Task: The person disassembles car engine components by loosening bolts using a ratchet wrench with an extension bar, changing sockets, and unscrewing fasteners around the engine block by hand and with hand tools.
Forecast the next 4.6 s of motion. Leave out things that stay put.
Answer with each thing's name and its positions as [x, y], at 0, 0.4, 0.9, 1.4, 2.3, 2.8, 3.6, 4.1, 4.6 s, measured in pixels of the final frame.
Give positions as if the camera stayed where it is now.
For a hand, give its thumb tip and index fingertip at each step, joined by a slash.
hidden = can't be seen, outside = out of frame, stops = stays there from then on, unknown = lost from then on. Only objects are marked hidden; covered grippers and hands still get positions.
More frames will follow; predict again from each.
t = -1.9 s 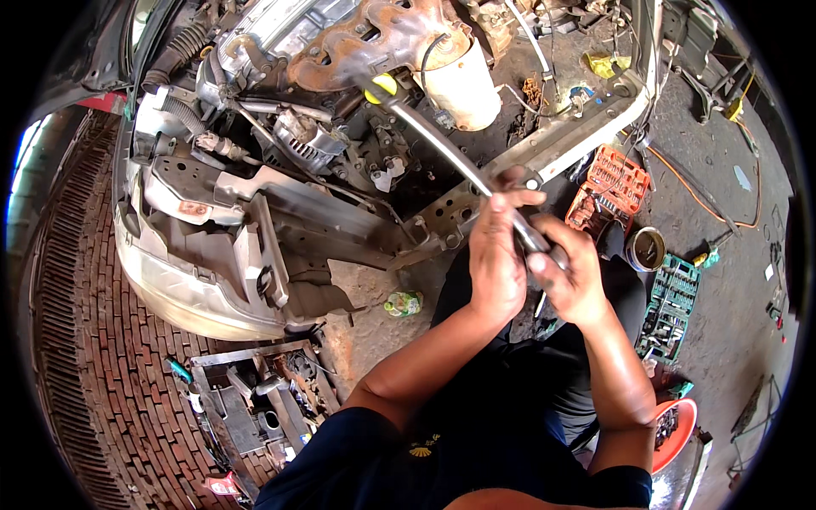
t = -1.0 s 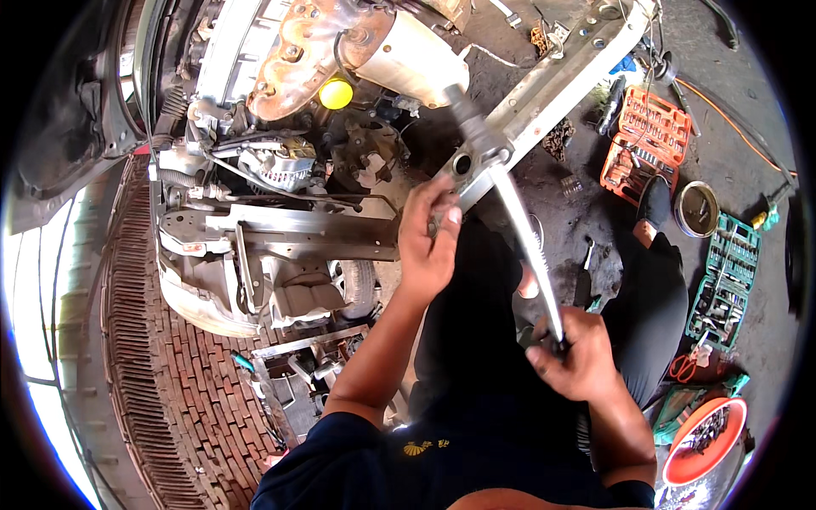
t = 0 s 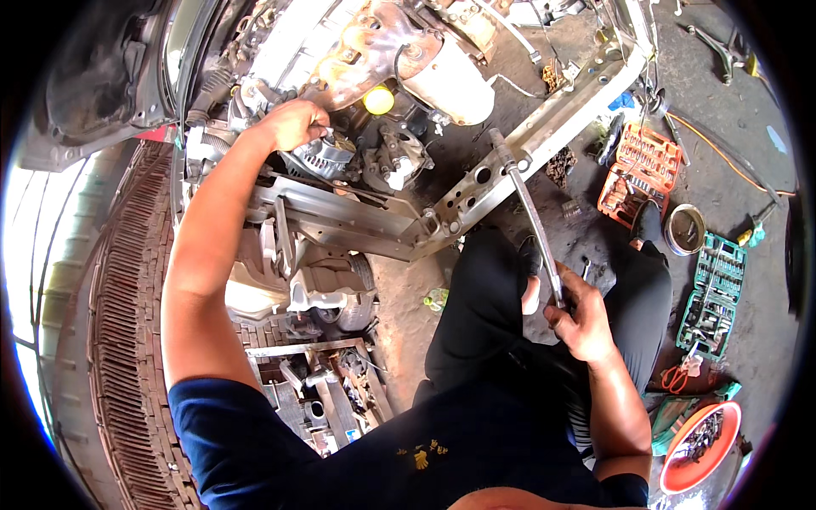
long chrome breaker bar with socket: [530, 217] [531, 216] [528, 213] [527, 212] [439, 218] [356, 127] [338, 143] [668, 380] [637, 346]
left hand: [318, 135]/[320, 128] [326, 135]/[328, 129] [327, 134]/[335, 129] [325, 136]/[333, 132] [294, 135]/[298, 119] [297, 118]/[301, 119] [276, 112]/[275, 104] [224, 99]/[226, 81] [196, 227]/[204, 216]
right hand: [549, 315]/[546, 272] [549, 307]/[539, 275] [547, 303]/[537, 263] [546, 304]/[534, 265] [477, 331]/[461, 245] [364, 161]/[358, 140] [373, 227]/[387, 193] [636, 397]/[630, 404] [666, 338]/[683, 331]

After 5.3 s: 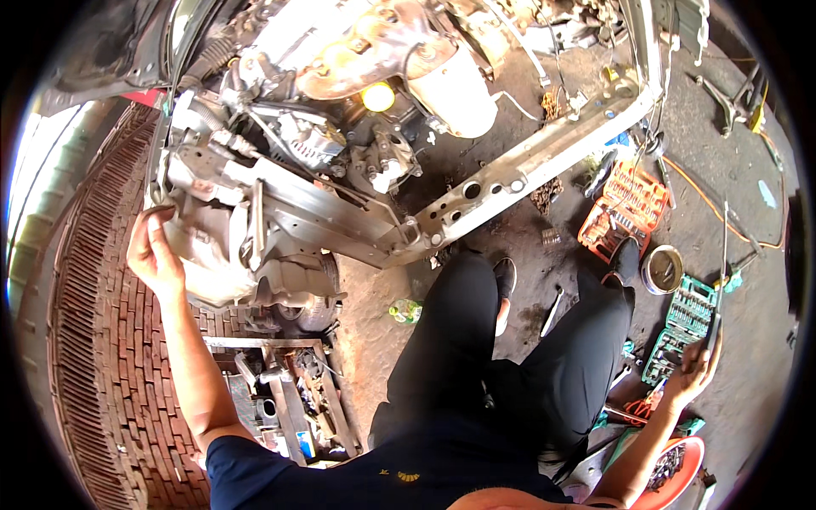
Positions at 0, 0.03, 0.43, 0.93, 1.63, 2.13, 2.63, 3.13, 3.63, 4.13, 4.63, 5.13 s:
slim extension wrench with black handle: [720, 287] [720, 274] [388, 150] [334, 133] [321, 117] [325, 100] [288, 105] [316, 109] [326, 92] [374, 108] [444, 180] [464, 230]
left hand: [147, 223]/[160, 213] [151, 221]/[162, 212] [172, 216]/[180, 215] [173, 225]/[178, 224] [173, 224]/[178, 220] [169, 224]/[176, 218] [170, 226]/[177, 220] [168, 231]/[177, 222] [173, 229]/[179, 226] [176, 221]/[181, 219] [278, 279]/[290, 207] [377, 135]/[407, 126]
right hand: [707, 351]/[717, 329] [712, 351]/[723, 323] [411, 218]/[406, 160] [332, 164]/[332, 127] [341, 138]/[336, 113] [307, 108]/[321, 104] [322, 132]/[327, 116] [301, 121]/[306, 105] [332, 93]/[333, 97] [383, 114]/[383, 106] [559, 221]/[518, 188] [495, 291]/[516, 299]

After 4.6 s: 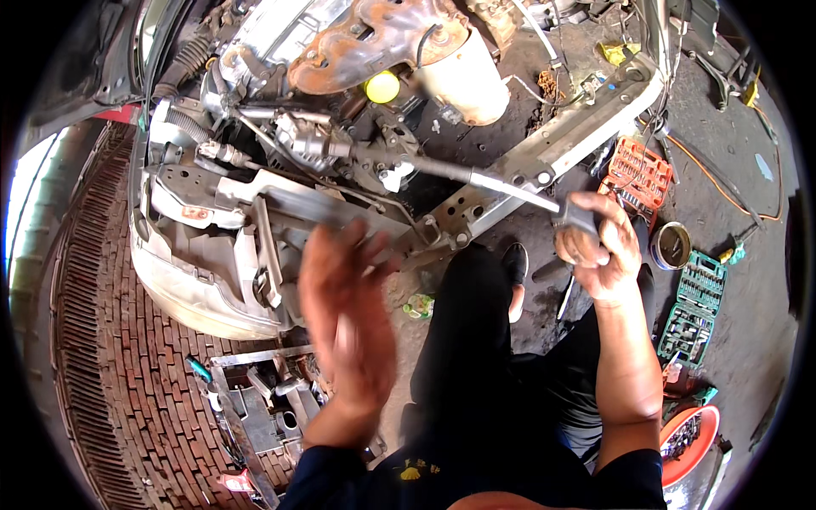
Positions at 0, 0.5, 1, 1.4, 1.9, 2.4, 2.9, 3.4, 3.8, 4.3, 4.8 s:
slim extension wrench with black handle: [482, 180] [519, 225] [515, 250] [614, 195] [531, 204] [622, 203] [695, 204] [664, 235] [691, 340] [678, 336] hidden
small chrome socket: hidden hidden hidden hidden hidden hidden hidden hidden [617, 198] [643, 211] [696, 242]
left hand: [336, 330]/[322, 227] [418, 134]/[453, 124] [278, 57]/[284, 52] [579, 157]/[586, 154] [520, 145]/[534, 155] [626, 161]/[628, 160] [692, 171]/[705, 184] [597, 146]/[601, 148] [614, 210]/[617, 197] [610, 194]/[607, 200] [709, 226]/[707, 244]
right hand: [619, 230]/[574, 193] [545, 296]/[562, 301] [532, 284]/[530, 286] [591, 251]/[609, 212] [543, 284]/[567, 263] [619, 240]/[630, 217] [688, 226]/[695, 226] [659, 268]/[667, 265] [682, 334]/[685, 347] [683, 331]/[673, 339] [707, 324]/[708, 311]

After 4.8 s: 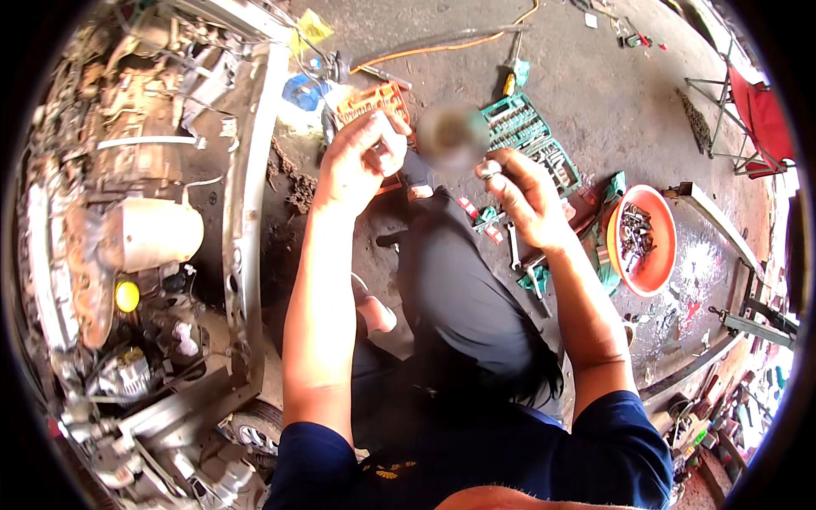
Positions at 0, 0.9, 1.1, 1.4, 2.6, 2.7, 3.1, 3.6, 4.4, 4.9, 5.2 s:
short chrome ratchet with black grip: hidden [535, 213] [497, 187] [377, 287] [337, 302] [336, 307] [324, 306] [112, 333] [98, 343] [93, 348] [97, 339]
small chrome socket: [379, 147] [337, 238] [333, 246] [357, 267] hidden hidden hidden hidden hidden hidden hidden
left hand: [373, 119]/[398, 130] [317, 233]/[341, 212] [311, 237]/[335, 217] [342, 260]/[363, 235] [306, 280]/[321, 271] [308, 284]/[323, 277] [301, 314]/[304, 292] [209, 313]/[210, 302] [267, 285]/[245, 277] [264, 285]/[250, 283] [266, 281]/[253, 281]
right hand: [490, 182]/[482, 168] [526, 210]/[536, 224] [489, 188]/[495, 183] [377, 304]/[375, 274] [347, 316]/[340, 294] [351, 316]/[345, 299] [330, 316]/[330, 280] [115, 316]/[103, 311] [77, 343]/[79, 342] [92, 339]/[90, 339] [99, 333]/[92, 328]

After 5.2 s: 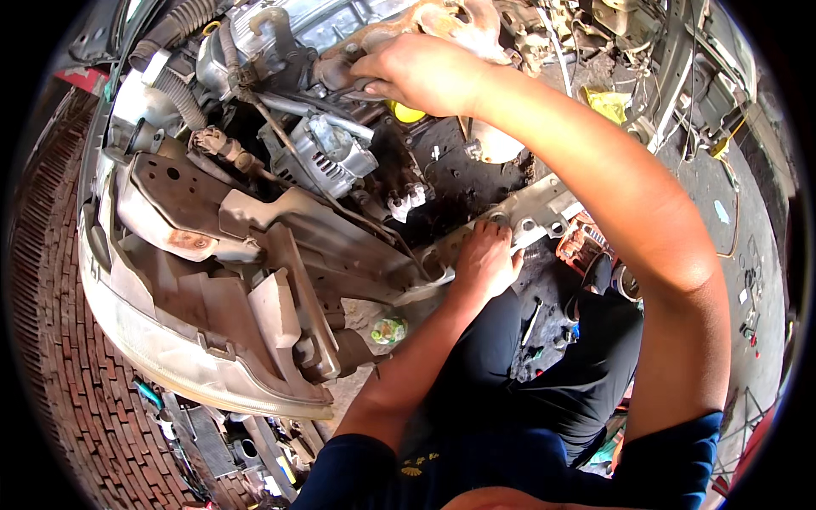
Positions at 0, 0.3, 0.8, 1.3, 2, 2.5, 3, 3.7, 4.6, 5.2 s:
short chrome ratchet with black grip: [351, 87] [348, 96] [333, 85] [346, 92] [361, 101] [343, 66] [326, 37] [455, 141] [362, 124] [367, 122]
right hand: [369, 89]/[358, 72] [390, 103]/[377, 93] [371, 65]/[354, 66] [360, 70]/[345, 67] [376, 110]/[357, 96] [316, 71]/[315, 62] [329, 27]/[340, 34] [430, 92]/[441, 90] [390, 138]/[382, 130] [390, 141]/[390, 127]

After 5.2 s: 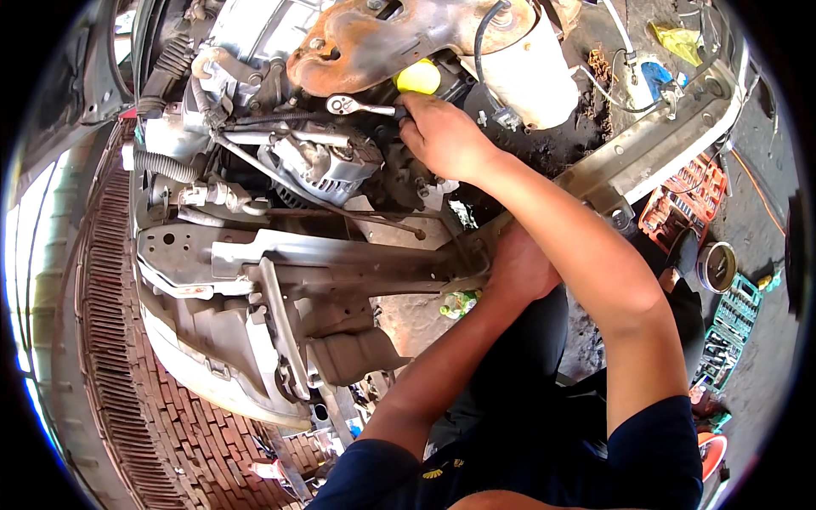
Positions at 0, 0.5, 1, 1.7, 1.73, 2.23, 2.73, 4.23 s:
short chrome ratchet with black grip: [375, 108] [377, 107] [352, 106] [437, 140] [442, 142] [611, 176] [650, 190] [705, 443]
left hand: [579, 244]/[570, 217] [577, 241]/[568, 217] [578, 243]/[570, 216] [579, 238]/[571, 213] [580, 238]/[571, 213] [534, 184]/[503, 150] [309, 76]/[305, 91] [329, 54]/[308, 40]
right hand: [404, 124]/[405, 106] [407, 120]/[410, 100] [377, 122]/[373, 104] [453, 150]/[451, 130] [460, 154]/[457, 135] [621, 214]/[617, 196] [666, 227]/[662, 205] [695, 452]/[696, 445]

